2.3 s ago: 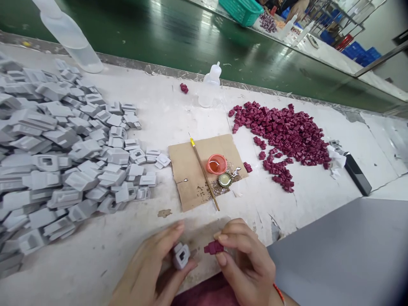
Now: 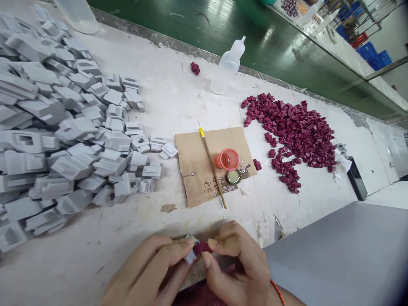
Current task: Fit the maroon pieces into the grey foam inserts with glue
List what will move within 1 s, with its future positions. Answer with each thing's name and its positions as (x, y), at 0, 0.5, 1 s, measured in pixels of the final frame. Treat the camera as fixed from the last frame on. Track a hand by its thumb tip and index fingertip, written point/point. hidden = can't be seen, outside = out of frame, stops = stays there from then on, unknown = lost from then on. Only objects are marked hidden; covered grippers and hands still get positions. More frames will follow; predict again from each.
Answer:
right hand: (211, 248)/(211, 255) (212, 246)/(208, 259) (211, 275)/(203, 267)

